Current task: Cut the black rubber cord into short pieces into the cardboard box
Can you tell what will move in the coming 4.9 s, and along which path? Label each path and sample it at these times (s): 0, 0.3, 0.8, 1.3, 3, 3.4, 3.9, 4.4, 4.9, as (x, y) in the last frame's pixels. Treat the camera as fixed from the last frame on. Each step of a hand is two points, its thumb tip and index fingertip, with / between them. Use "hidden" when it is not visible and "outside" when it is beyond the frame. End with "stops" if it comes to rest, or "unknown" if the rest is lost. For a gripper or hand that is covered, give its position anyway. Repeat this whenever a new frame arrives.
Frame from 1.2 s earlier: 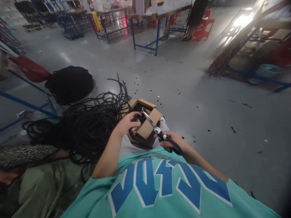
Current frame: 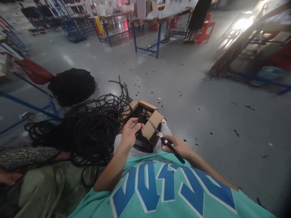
black rubber cord: (140, 122) (142, 128) (146, 130) (144, 133) (139, 121) (139, 125) (143, 128) (146, 131) (145, 132)
left hand: (142, 124)/(139, 122) (148, 129)/(143, 127) (151, 133)/(147, 132) (150, 134)/(146, 122) (139, 113)/(136, 111) (142, 128)/(141, 122) (147, 131)/(145, 128) (150, 134)/(151, 132) (148, 134)/(148, 128)
right hand: (161, 148)/(156, 138) (158, 152)/(152, 135) (158, 151)/(151, 135) (158, 153)/(152, 143) (164, 146)/(160, 139) unknown

